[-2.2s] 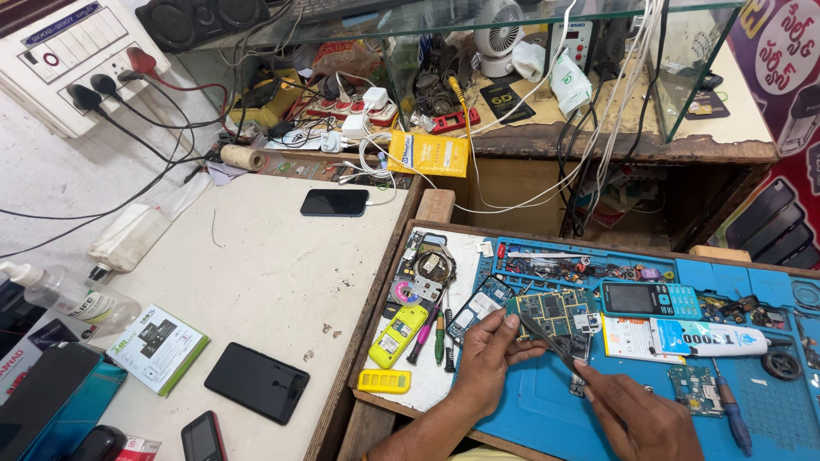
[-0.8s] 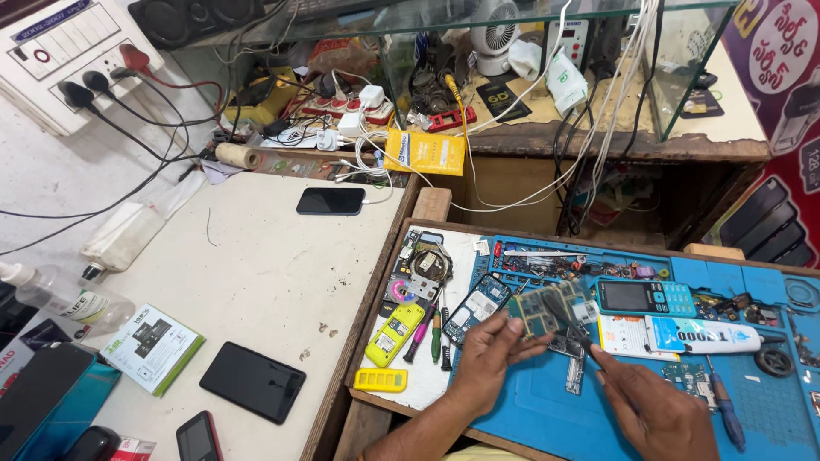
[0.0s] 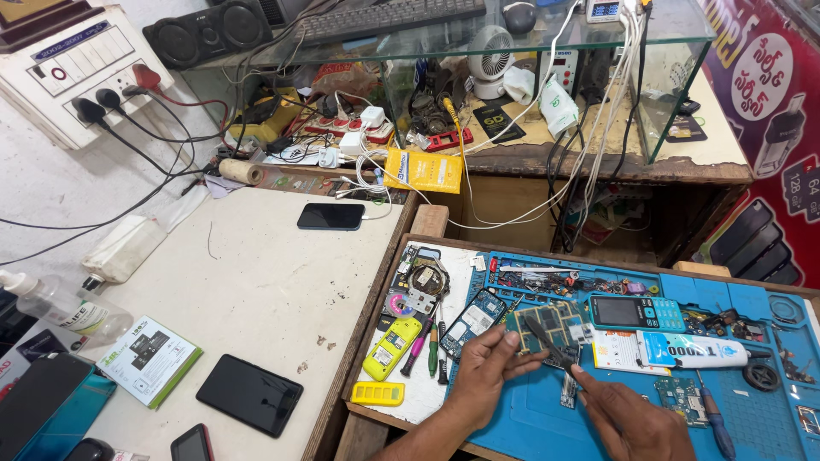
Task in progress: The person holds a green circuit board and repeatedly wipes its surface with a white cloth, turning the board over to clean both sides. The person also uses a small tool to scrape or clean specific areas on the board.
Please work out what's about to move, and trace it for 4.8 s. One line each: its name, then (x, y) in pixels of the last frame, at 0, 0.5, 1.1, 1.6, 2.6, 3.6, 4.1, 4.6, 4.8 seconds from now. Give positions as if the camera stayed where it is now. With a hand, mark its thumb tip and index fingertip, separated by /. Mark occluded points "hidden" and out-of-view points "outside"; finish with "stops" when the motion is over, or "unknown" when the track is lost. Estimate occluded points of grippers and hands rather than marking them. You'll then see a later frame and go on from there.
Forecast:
green circuit board: (548, 327) (554, 332) (555, 333) (554, 330) (549, 324) (571, 355) (581, 361) (567, 369) (564, 370)
black and white toothbrush: (565, 362) (568, 361) (566, 361) (569, 360) (591, 345) (623, 361) (617, 340) (604, 351) (601, 350)
left hand: (512, 333)/(533, 333) (522, 340)/(542, 341) (520, 337)/(540, 338) (518, 336)/(538, 339) (511, 333)/(531, 338) (526, 351)/(528, 332) (562, 394)/(544, 337) (556, 396)/(548, 344) (558, 398)/(547, 346)
right hand: (580, 402)/(576, 365) (582, 399)/(582, 363) (581, 400)/(581, 366) (584, 399)/(581, 363) (611, 397)/(606, 356) (638, 398)/(625, 373) (630, 377)/(622, 362) (616, 384)/(609, 369) (616, 386)/(607, 372)

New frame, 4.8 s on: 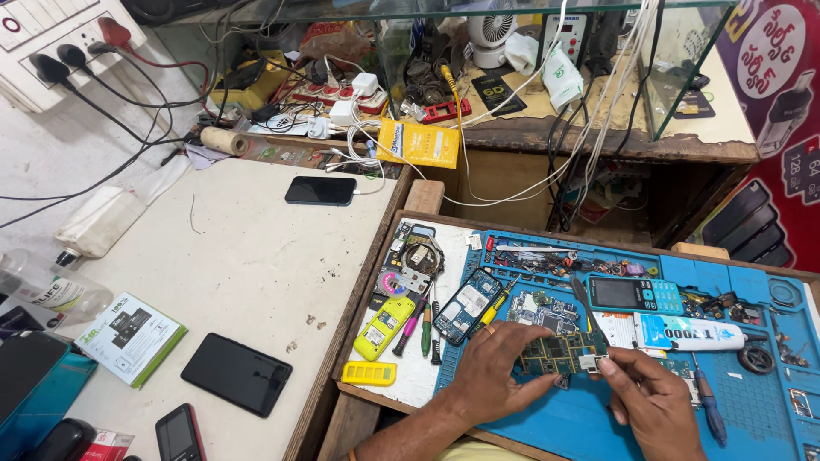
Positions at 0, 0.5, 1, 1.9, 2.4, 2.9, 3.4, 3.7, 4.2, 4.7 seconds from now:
left hand: (555, 382)/(545, 331) (554, 385)/(549, 330) (556, 387)/(546, 331) (557, 390)/(553, 335) (558, 389)/(551, 335) (567, 403)/(558, 343) (562, 393)/(553, 338) (562, 395)/(556, 339) (558, 394)/(555, 334) (557, 391)/(548, 331)

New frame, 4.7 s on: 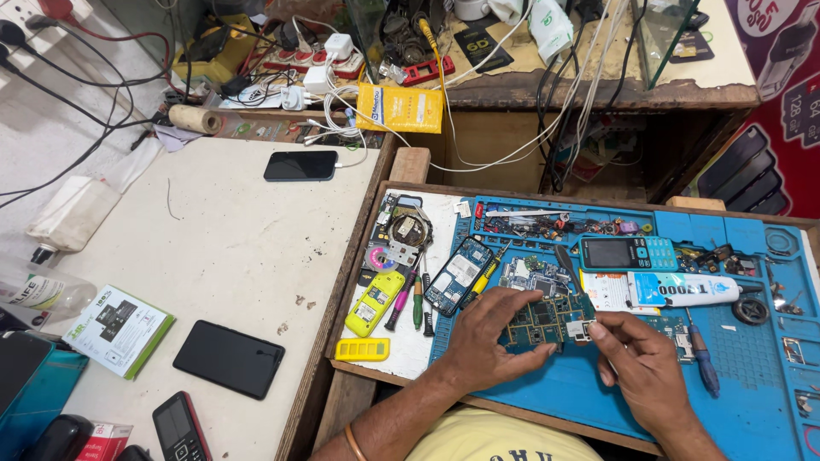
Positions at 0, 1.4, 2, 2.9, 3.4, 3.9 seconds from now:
green circuit board: (546, 321) (562, 307) (571, 317) (548, 280) (561, 308) (565, 313)
black and white toothbrush: (584, 301) (601, 301) (612, 305) (614, 296) stops
left hand: (549, 352)/(538, 293) (549, 347)/(542, 285) (559, 359)/(557, 289) (522, 300)/(532, 276) (537, 335)/(557, 316) (554, 345)/(543, 279)
right hand: (598, 331)/(588, 320) (616, 315)/(599, 319) (628, 313)/(608, 320) (623, 320)/(607, 308) (625, 322)/(614, 314) (628, 321)/(615, 314)

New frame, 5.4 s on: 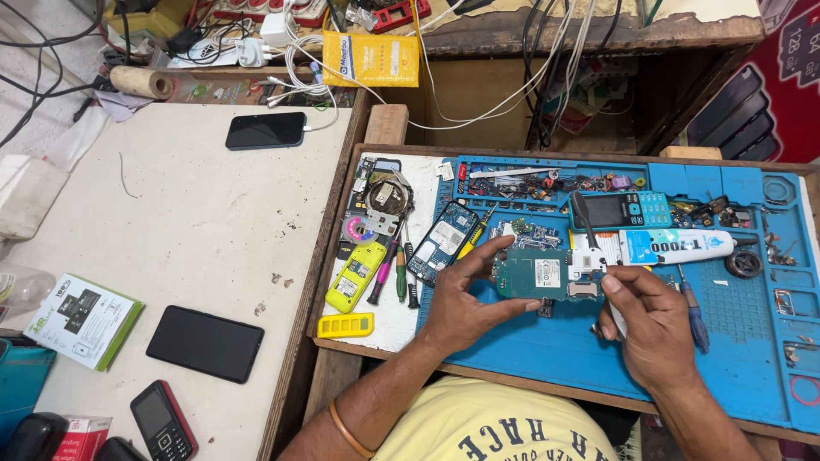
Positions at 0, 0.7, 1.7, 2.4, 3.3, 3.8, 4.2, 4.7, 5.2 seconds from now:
green circuit board: (547, 274) (550, 273) (553, 276) (545, 280) (530, 275) (536, 280) (540, 278) (542, 275) (547, 269)
black and white toothbrush: (600, 262) (602, 260) (605, 260) (598, 265) (594, 258) (592, 256) (597, 254) (606, 251) (616, 247)
left hand: (534, 310)/(513, 239) (532, 309)/(514, 245) (540, 316)/(516, 252) (513, 278)/(525, 296) (489, 258)/(507, 275) (485, 259)/(502, 277) (482, 257)/(503, 274) (482, 260)/(503, 276) (488, 259)/(504, 275)
right hand: (612, 285)/(599, 279) (615, 282)/(602, 276) (619, 280)/(605, 276) (606, 286)/(598, 277) (557, 328)/(579, 259) (554, 321)/(578, 267) (557, 318)/(578, 263) (563, 314)/(592, 252) (568, 305)/(602, 245)

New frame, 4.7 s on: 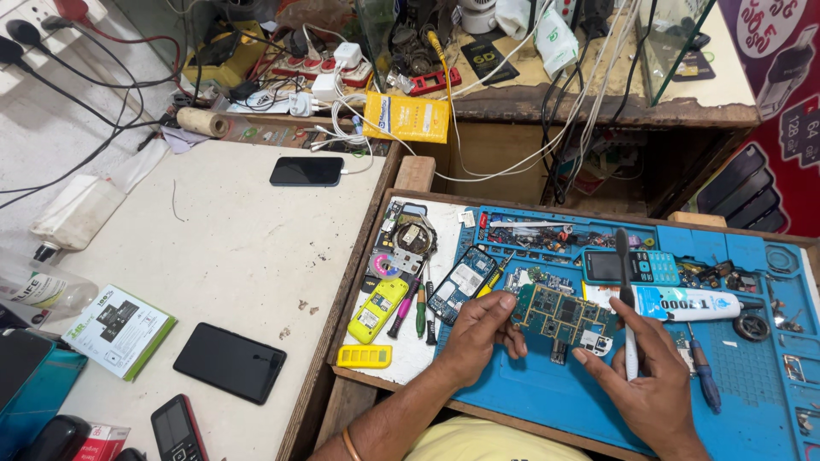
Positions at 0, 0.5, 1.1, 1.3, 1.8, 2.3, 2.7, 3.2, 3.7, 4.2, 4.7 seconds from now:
green circuit board: (564, 319) (569, 314) (565, 307) (568, 307) (569, 307) (564, 312) (546, 290) (520, 277) (517, 275) (525, 279) (529, 283)
black and white toothbrush: (627, 301) (636, 298) (630, 299) (632, 300) (631, 299) (624, 297) (620, 299) (604, 305) (587, 312) (581, 319) (582, 322)
left hand: (507, 299)/(526, 317) (513, 299)/(527, 317) (510, 298)/(524, 303) (513, 302)/(530, 278) (544, 337)/(534, 277) (549, 345)/(537, 289) (538, 324)/(517, 273) (517, 306)/(493, 257) (514, 303)/(491, 256) (519, 308)/(496, 260) (522, 312)/(500, 263)
right hand: (583, 360)/(612, 301) (588, 352)/(622, 296) (608, 339)/(618, 308) (611, 336)/(620, 306) (605, 339)/(620, 301) (601, 338)/(614, 299) (617, 334)/(609, 307) (612, 338)/(618, 300) (599, 342)/(602, 310) (594, 347)/(596, 316) (588, 350)/(599, 323)

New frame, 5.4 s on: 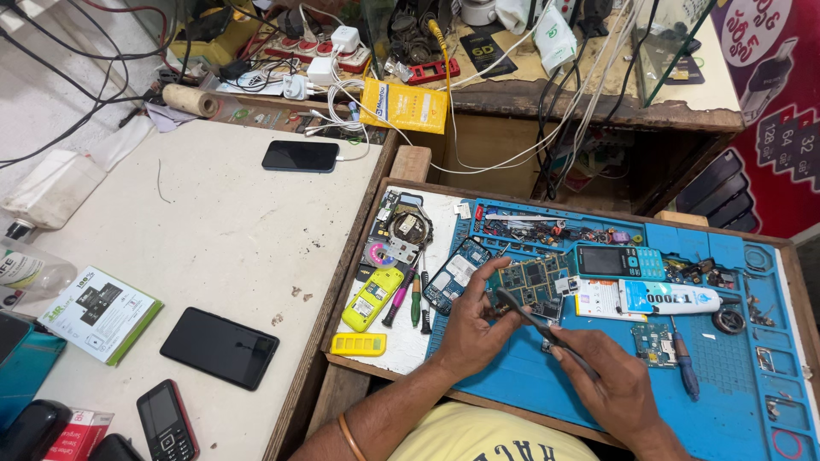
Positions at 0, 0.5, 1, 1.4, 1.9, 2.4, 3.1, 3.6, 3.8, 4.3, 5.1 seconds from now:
green circuit board: (532, 282) (532, 287) (524, 280) (518, 280) (508, 272) (518, 275) (513, 271) (530, 288) (525, 284) (523, 283) (514, 273)
black and white toothbrush: (546, 333) (556, 319) (583, 313) (555, 325) (570, 320) (553, 322) (560, 322) (565, 312) (575, 309) (564, 312) (568, 318)
left hand: (522, 313)/(508, 260) (526, 316)/(512, 266) (517, 309)/(498, 266) (522, 312)/(492, 273) (518, 308)/(482, 270) (523, 314)/(489, 273) (516, 308)/(485, 265) (527, 324)/(504, 279) (525, 318)/(499, 274) (520, 314)/(496, 270) (517, 306)/(487, 264)
right hand: (558, 355)/(557, 327) (563, 351)/(563, 329) (586, 333)/(589, 308) (568, 350)/(567, 319) (575, 346)/(572, 319) (565, 351)/(564, 322) (575, 348)/(573, 316) (580, 342)/(580, 308) (589, 340)/(590, 304) (577, 344)/(578, 310) (581, 344)/(581, 315)

